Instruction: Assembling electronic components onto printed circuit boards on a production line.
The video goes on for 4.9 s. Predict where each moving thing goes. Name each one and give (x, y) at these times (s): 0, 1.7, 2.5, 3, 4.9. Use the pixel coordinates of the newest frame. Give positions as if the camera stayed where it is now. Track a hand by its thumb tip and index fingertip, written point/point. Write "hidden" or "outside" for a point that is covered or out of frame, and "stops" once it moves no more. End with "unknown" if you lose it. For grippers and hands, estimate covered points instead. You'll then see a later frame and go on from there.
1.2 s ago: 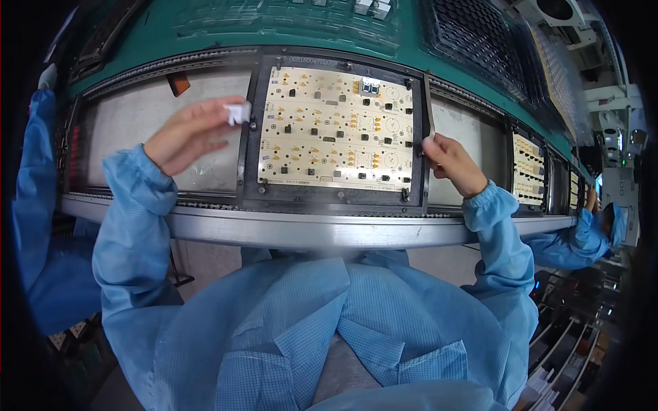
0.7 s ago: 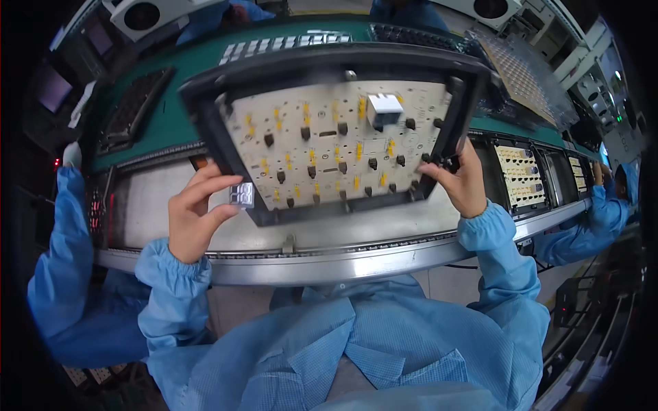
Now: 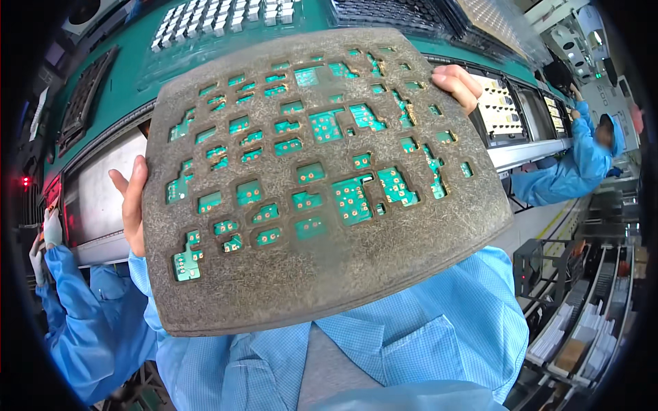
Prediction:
black carrier with cream circuit board: (319, 180) (312, 126) (298, 118) (295, 123) (294, 127)
white two-digit display module: hidden hidden (308, 77) (308, 82) (293, 104)
left hand: (168, 191)/(173, 168) (149, 156)/(141, 115) (222, 139)/(228, 125) (219, 138)/(226, 126) (264, 119)/(258, 89)
right hand: (408, 86)/(434, 74) (410, 42)/(431, 25) (360, 121)/(363, 108) (356, 127)/(356, 110) (277, 123)/(268, 97)

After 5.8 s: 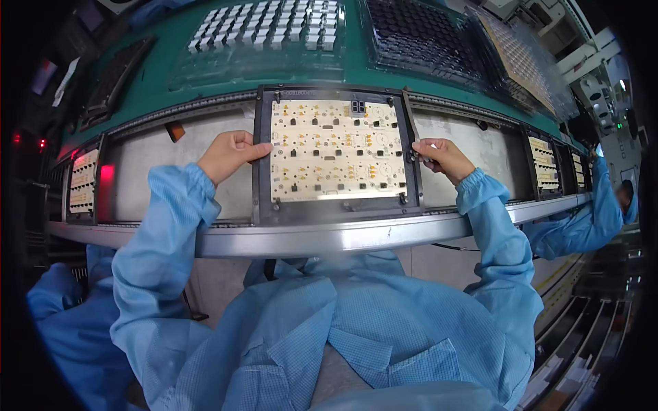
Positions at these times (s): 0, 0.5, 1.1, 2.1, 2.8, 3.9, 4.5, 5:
black carrier with cream circuit board: (337, 150) (315, 174) (337, 179) (333, 150) (366, 141) stops
white two-digit display module: (430, 150) hidden hidden (420, 138) (436, 142) (350, 123) (382, 136) (393, 140)
white two-digit display module: (358, 107) hidden hidden (347, 105) (372, 101) stops
round black buzzer: hidden hidden hidden hidden hidden hidden (459, 79) (433, 90)
left hand: (267, 148)/(257, 153) (184, 152)/(173, 129) (199, 155)/(185, 130) (254, 159)/(253, 146) (376, 174)/(367, 142) (354, 131)/(356, 109) (380, 140)/(385, 123) (398, 137)/(393, 128)
right hand: (415, 145)/(415, 154) (435, 162)/(450, 137) (437, 149)/(453, 132) (404, 137)/(404, 147) (436, 157)/(434, 116) (454, 47)/(460, 46) (462, 73)/(450, 79) (438, 97)/(429, 97)

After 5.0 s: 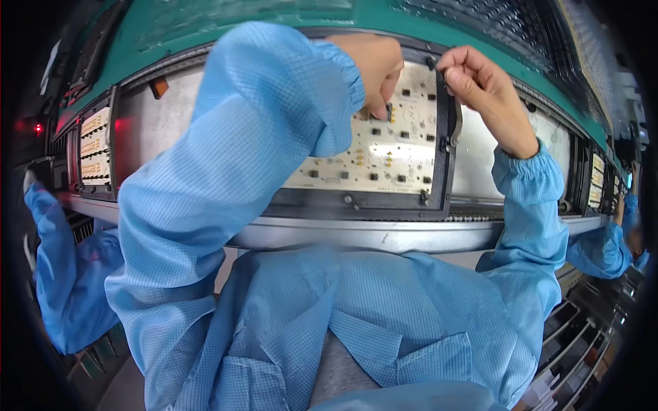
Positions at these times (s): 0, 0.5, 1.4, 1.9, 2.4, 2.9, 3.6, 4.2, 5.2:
black carrier with cream circuit board: (95, 147) (95, 147) (95, 147) (95, 147) (95, 147) (95, 147) (107, 127) (136, 116) (213, 105)
white two-digit display module: (380, 112) (424, 103) stops
white two-digit display module: hidden hidden (380, 82) (413, 154) (405, 145) (410, 137) (422, 144) stops
round black buzzer: (436, 64) (443, 79) (453, 83) (450, 76) (437, 68) stops
round black buzzer: hidden hidden hidden hidden (480, 100) (457, 99) (441, 109) (445, 105) (454, 113)
left hand: (383, 113)/(378, 99) outside (379, 88)/(381, 63) (406, 158)/(413, 140) (395, 152)/(402, 136) (413, 133)/(414, 117) (129, 153)/(128, 139) (154, 164)/(160, 144) outside
right hand: (450, 71)/(439, 67) (446, 97)/(445, 73) (469, 92)/(457, 72) (463, 82)/(450, 61) (505, 89)/(489, 69) (484, 97)/(468, 83) (465, 125)/(463, 101) (471, 125)/(476, 108) (515, 34)/(519, 25)

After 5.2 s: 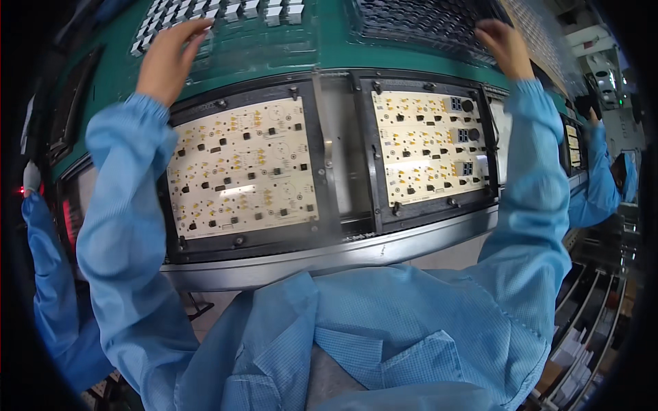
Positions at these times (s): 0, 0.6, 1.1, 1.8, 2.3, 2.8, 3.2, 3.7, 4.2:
white two-digit display module: hidden (257, 6) (222, 43) (241, 114) (268, 115) (283, 112) (299, 112) stops
round black buzzer: hidden (471, 152) (474, 151) (492, 155) (496, 162) hidden hidden hidden hidden
round black buzzer: hidden hidden hidden hidden hidden hidden hidden (347, 85) (358, 99)
left hand: (199, 41)/(208, 22) (227, 9)/outside (205, 53)/(214, 31) (244, 118)/(248, 92) (272, 116)/(278, 99) (288, 112)/(285, 99) (174, 47)/(174, 37) (190, 31)/(191, 22) (305, 135)/(305, 108)
right hand: (476, 35)/(478, 25) (473, 161)/(475, 144) (476, 156)/(478, 140) (497, 156)/(499, 145) (492, 87)/(493, 73) (416, 5)/outside outside (372, 83)/(362, 67) (375, 103)/(367, 86)

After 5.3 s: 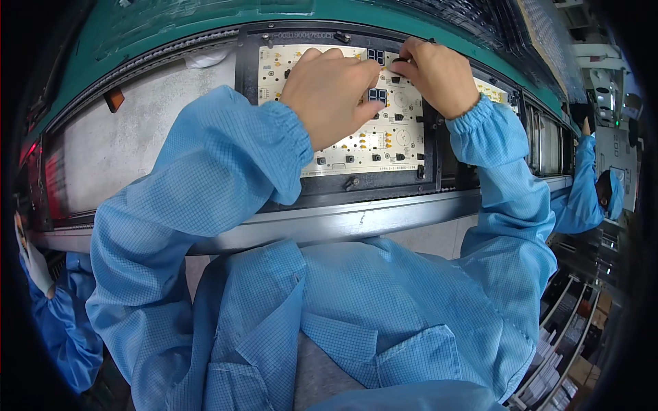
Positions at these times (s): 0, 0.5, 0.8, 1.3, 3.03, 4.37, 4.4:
white two-digit display module: (377, 97) (387, 93) (389, 94) (359, 88) (370, 89) stops
white two-digit display module: hidden hidden hidden hidden (317, 44) (375, 119) (375, 118)
round black buzzer: hidden hidden hidden hidden (398, 97) (400, 81) (401, 82)
left hand: (368, 102)/(364, 88) (383, 92)/(371, 83) (383, 89)/(376, 78) (345, 87)/(345, 78) (307, 58)/(315, 29) (369, 128)/(371, 112) (370, 127)/(372, 111)
right hand: (399, 63)/(409, 58) (415, 62)/(427, 56) (439, 87)/(453, 105) (432, 1)/(436, 2) (405, 105)/(402, 88) (403, 85)/(400, 72) (404, 85)/(401, 72)

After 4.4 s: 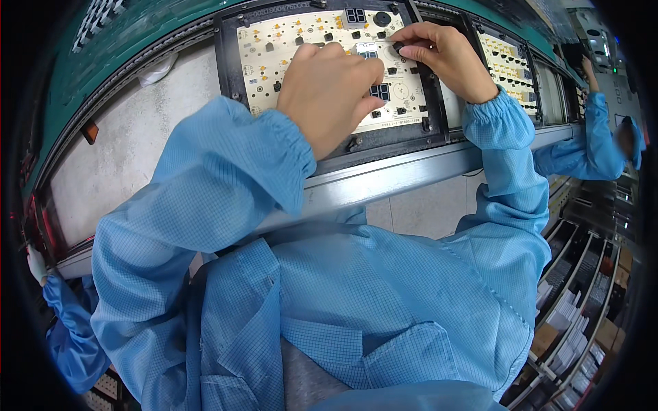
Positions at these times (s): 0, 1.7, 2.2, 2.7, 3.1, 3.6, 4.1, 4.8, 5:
round black buzzer: (399, 48) (418, 52) (420, 52) (426, 61) stops
round black buzzer: hidden hidden hidden hidden hidden (473, 62) (452, 92) (440, 80) (435, 76)
left hand: (375, 104)/(372, 85) (95, 202)/(109, 160) (73, 240)/(76, 214) (75, 245)/(76, 215) (74, 234)/(76, 207) (74, 199)/(81, 172) (73, 199)/(80, 170) unknown
right hand: (402, 52)/(396, 39) (432, 57)/(427, 46) (432, 60)/(433, 46) outside outside (470, 55)/(468, 39) (450, 94)/(446, 77) (444, 89)/(439, 73) (439, 84)/(433, 68)

